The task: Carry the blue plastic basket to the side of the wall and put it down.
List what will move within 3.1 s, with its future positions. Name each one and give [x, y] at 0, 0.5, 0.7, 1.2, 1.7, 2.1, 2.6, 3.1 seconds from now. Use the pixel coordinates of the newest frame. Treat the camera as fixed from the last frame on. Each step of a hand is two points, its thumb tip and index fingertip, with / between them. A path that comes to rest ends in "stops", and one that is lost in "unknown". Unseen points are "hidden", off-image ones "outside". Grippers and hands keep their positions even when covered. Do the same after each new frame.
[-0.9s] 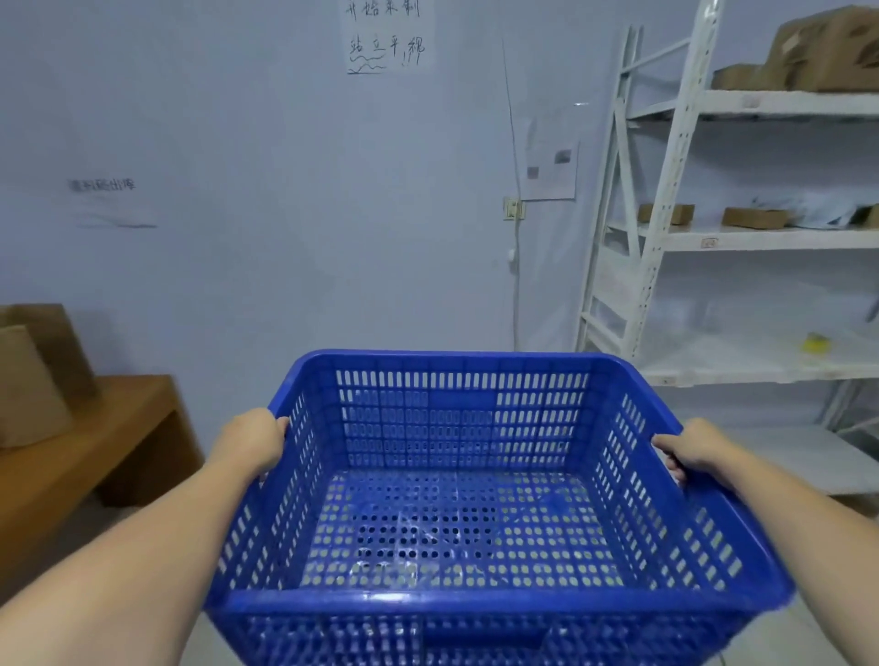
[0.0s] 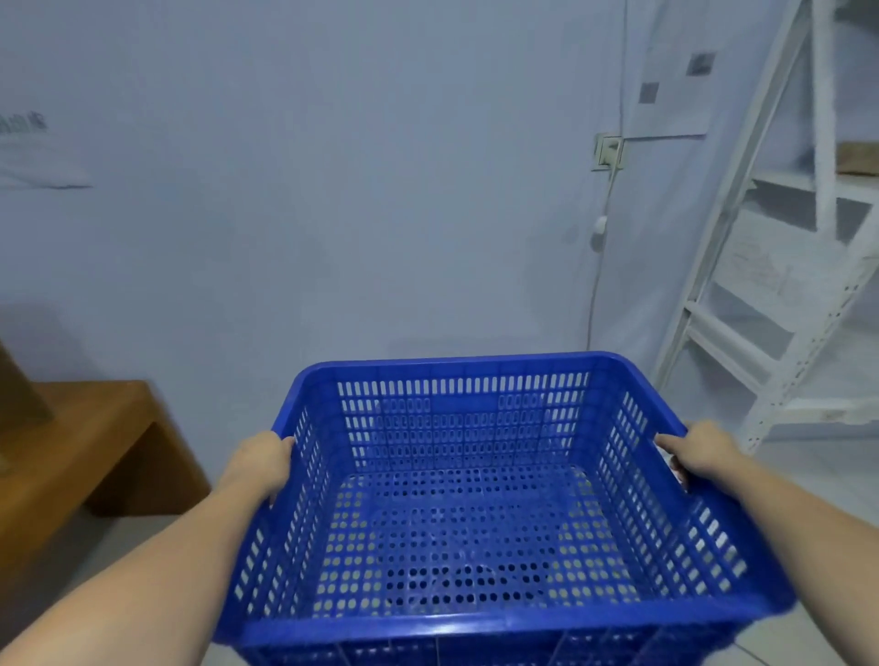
blue plastic basket: [478, 505] [474, 428] [467, 415] [471, 403] [469, 385] stops
left hand: [292, 441]/[280, 465] [336, 384]/[328, 402] [345, 374]/[336, 388] [361, 373]/[350, 385] [368, 359]/[355, 370] stops
right hand: [659, 441]/[675, 474] [602, 384]/[612, 407] [586, 378]/[594, 396] [571, 374]/[578, 389] [562, 358]/[568, 370] stops

